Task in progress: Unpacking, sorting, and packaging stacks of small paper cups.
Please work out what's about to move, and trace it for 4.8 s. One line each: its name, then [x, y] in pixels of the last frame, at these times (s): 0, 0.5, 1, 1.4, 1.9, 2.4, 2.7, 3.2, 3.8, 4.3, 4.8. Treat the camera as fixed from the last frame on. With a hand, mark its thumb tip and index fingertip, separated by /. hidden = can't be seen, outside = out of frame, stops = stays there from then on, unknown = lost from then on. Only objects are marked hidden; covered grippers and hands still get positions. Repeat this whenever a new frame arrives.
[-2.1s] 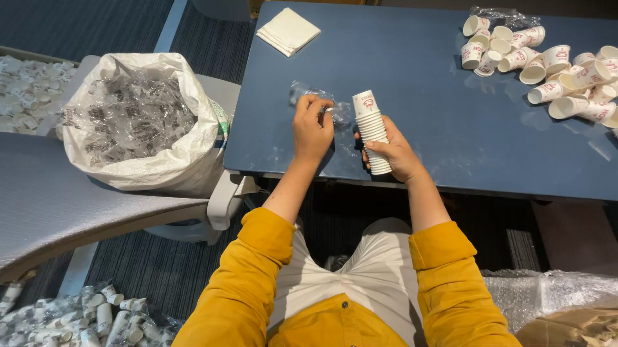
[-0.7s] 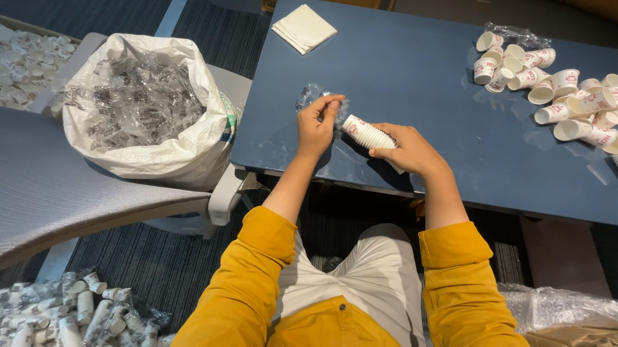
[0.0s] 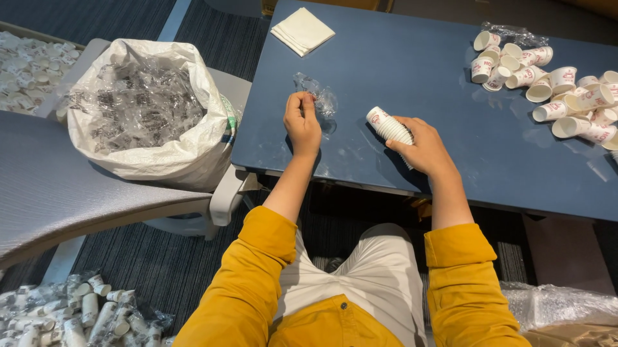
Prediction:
stack of white paper cups: [392, 131] [385, 131] [360, 130] [399, 128] [391, 137] [382, 140] [377, 142] [389, 138] [393, 156] [412, 152] [412, 162]
clear plastic sleeve: [317, 94] [332, 83] [342, 93] [324, 97] [362, 123] [355, 122] [359, 119] [347, 109] [337, 129] [361, 136] [363, 145]
left hand: [307, 94]/[313, 99] [318, 94]/[327, 98] [327, 98]/[334, 103] [318, 94]/[320, 101] [370, 136]/[376, 117] [345, 125]/[343, 113] [355, 131]/[353, 120] [365, 140]/[361, 129] [317, 105]/[336, 103] [314, 108]/[307, 122] [313, 121]/[307, 130]
right hand: [387, 144]/[393, 117] [383, 148]/[386, 114] [354, 145]/[357, 107] [390, 122]/[401, 97] [364, 135]/[379, 122] [364, 129]/[375, 126] [361, 132]/[370, 122] [376, 127]/[386, 116] [374, 148]/[382, 138] [397, 136]/[405, 130] [404, 146]/[404, 143]

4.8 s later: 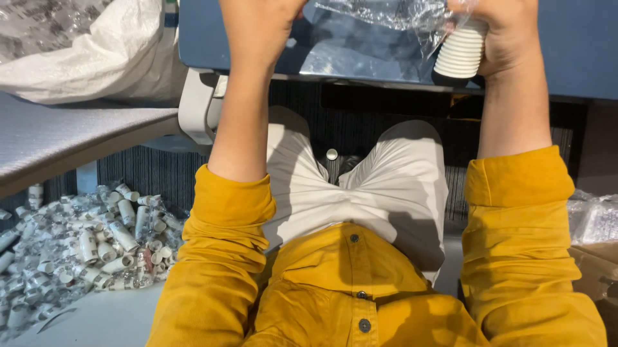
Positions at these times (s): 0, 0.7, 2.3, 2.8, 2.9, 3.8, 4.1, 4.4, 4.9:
stack of white paper cups: [467, 34] [460, 21] [578, 103] [549, 96] [547, 96] [501, 86] [490, 60] [501, 20] [485, 21]
clear plastic sleeve: hidden hidden [458, 55] [495, 41] [499, 39] hidden hidden hidden hidden
white paper cup with red print: [331, 154] [331, 154] [331, 154] [339, 191] [339, 194] [354, 265] hidden hidden hidden
left hand: outside outside [342, 196]/[335, 193] [383, 176]/[376, 177] [389, 176]/[382, 177] [327, 279]/[348, 252] [261, 336]/[293, 285] [234, 305]/[260, 261] [132, 152]/[140, 110]
right hand: [458, 7]/outside [432, 27]/outside [549, 106]/[568, 73] unknown

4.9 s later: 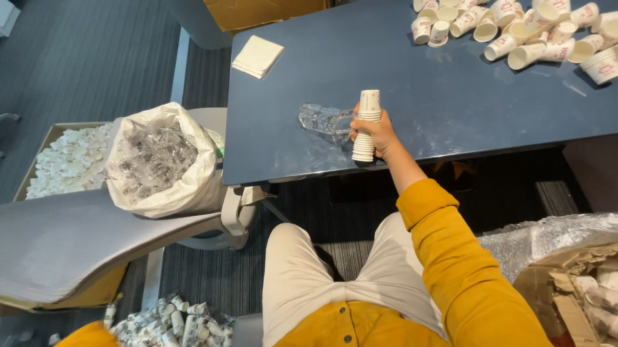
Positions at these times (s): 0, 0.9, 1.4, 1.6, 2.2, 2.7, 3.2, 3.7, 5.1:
stack of white paper cups: [366, 125] [350, 139] [356, 141] [341, 144] [331, 134] [323, 127] [331, 103] [387, 129] [351, 149]
clear plastic sleeve: [326, 123] [186, 150] [188, 168] stops
white paper cup with red print: hidden [304, 111] [290, 128] [303, 115] [315, 90] [323, 96] [339, 82] [395, 101] hidden
white paper cup with red print: hidden hidden hidden hidden [330, 176] [330, 176] [330, 176] [343, 163] hidden
white paper cup with red print: hidden hidden hidden hidden hidden hidden [331, 138] [347, 125] hidden
left hand: [202, 191]/[206, 177] [301, 128]/[293, 114] [278, 135]/[271, 129] [285, 126]/[279, 106] [299, 102]/[289, 87] [306, 108]/[303, 96] [307, 120]/[299, 99] [357, 159]/[354, 142] [333, 123]/[340, 117]
right hand: [351, 125]/[356, 112] [334, 136]/[335, 123] [338, 139]/[344, 123] [321, 137]/[336, 127] [313, 124]/[321, 112] [307, 123]/[316, 110] [309, 102]/[324, 72] [369, 119]/[379, 96] [333, 153]/[336, 125]

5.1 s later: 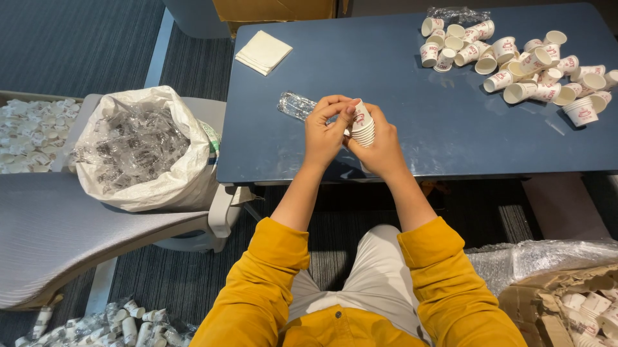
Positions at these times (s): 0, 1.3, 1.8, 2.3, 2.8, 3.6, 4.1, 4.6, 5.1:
stack of white paper cups: [364, 133] [365, 146] [379, 135] [356, 140] [349, 139] [347, 143] [345, 148] [343, 148] [331, 160]
clear plastic sleeve: [298, 107] [298, 107] [309, 104] [312, 95] [298, 103] [287, 101] [294, 110] [288, 120] [271, 133]
left hand: [353, 106]/[358, 102] [336, 136]/[358, 110] [324, 118]/[314, 91] [326, 120]/[324, 119] [331, 131]/[327, 132] [325, 126]/[322, 128] [320, 125]/[304, 120] [323, 136]/[319, 133] [288, 128]/[304, 124]
right hand: [347, 135]/[353, 109] [345, 155]/[354, 128] [362, 124]/[366, 123] [337, 139]/[348, 131] [333, 142]/[344, 112] [327, 140]/[336, 106] [332, 133]/[328, 127] [325, 141]/[331, 132] [316, 163]/[320, 149]

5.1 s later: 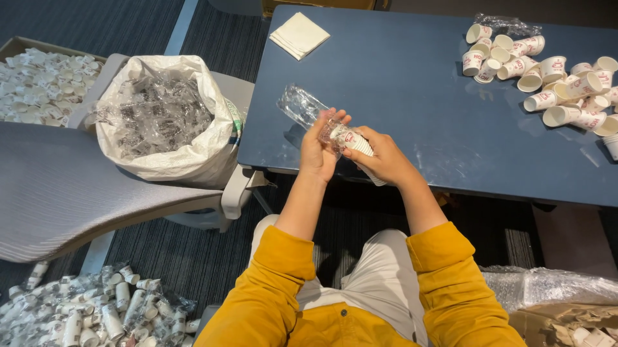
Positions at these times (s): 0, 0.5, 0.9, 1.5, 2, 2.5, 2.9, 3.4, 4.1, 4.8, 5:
stack of white paper cups: [357, 151] [355, 148] [355, 149] [357, 153] [350, 142] [344, 135] [342, 127] [351, 121] [359, 125] [345, 131] [344, 120]
clear plastic sleeve: [311, 114] [321, 90] [323, 90] [335, 89] [326, 82] [307, 92] [322, 72] [344, 66] [339, 83] [332, 98] [339, 103]
left hand: [317, 114]/[332, 112] [350, 128]/[328, 112] [346, 137]/[343, 121] [327, 125]/[324, 117] [352, 113]/[354, 110] [331, 102]/[335, 105] [351, 108]/[352, 110] [340, 112]/[337, 100] [355, 132]/[350, 132] [342, 109]/[353, 113] [346, 112]/[355, 116]
right hand: [343, 152]/[347, 140] [346, 143]/[350, 131] [346, 142]/[352, 130] [347, 143]/[353, 139] [347, 121]/[362, 123] [382, 116]/[366, 122] [351, 134]/[362, 122] [372, 121]/[362, 109] [386, 127]/[370, 122] [329, 148]/[362, 143] [329, 157]/[362, 132]

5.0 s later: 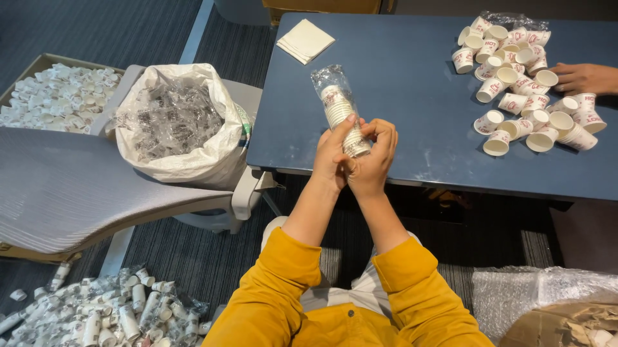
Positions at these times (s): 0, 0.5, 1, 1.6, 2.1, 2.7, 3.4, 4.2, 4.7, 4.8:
stack of white paper cups: [346, 122] [351, 120] [351, 131] [344, 143] [348, 141] [354, 136] [376, 171] outside outside outside
clear plastic sleeve: [339, 106] [349, 117] [352, 135] [344, 145] [348, 141] [353, 134] [376, 169] outside outside outside
left hand: [347, 115]/[357, 120] [364, 131]/[367, 133] [335, 130]/[350, 133] [337, 128]/[353, 131] [341, 134]/[355, 131] [360, 153]/[363, 137] [371, 174]/[381, 162] [567, 312]/[566, 295] [553, 342]/[574, 338] [508, 301]/[524, 298]
right hand: [330, 159]/[363, 134] [362, 139]/[379, 126] [365, 144]/[366, 131] [367, 166]/[364, 151] [364, 157]/[377, 156] [370, 163]/[380, 166] [392, 199]/[410, 203] outside outside outside

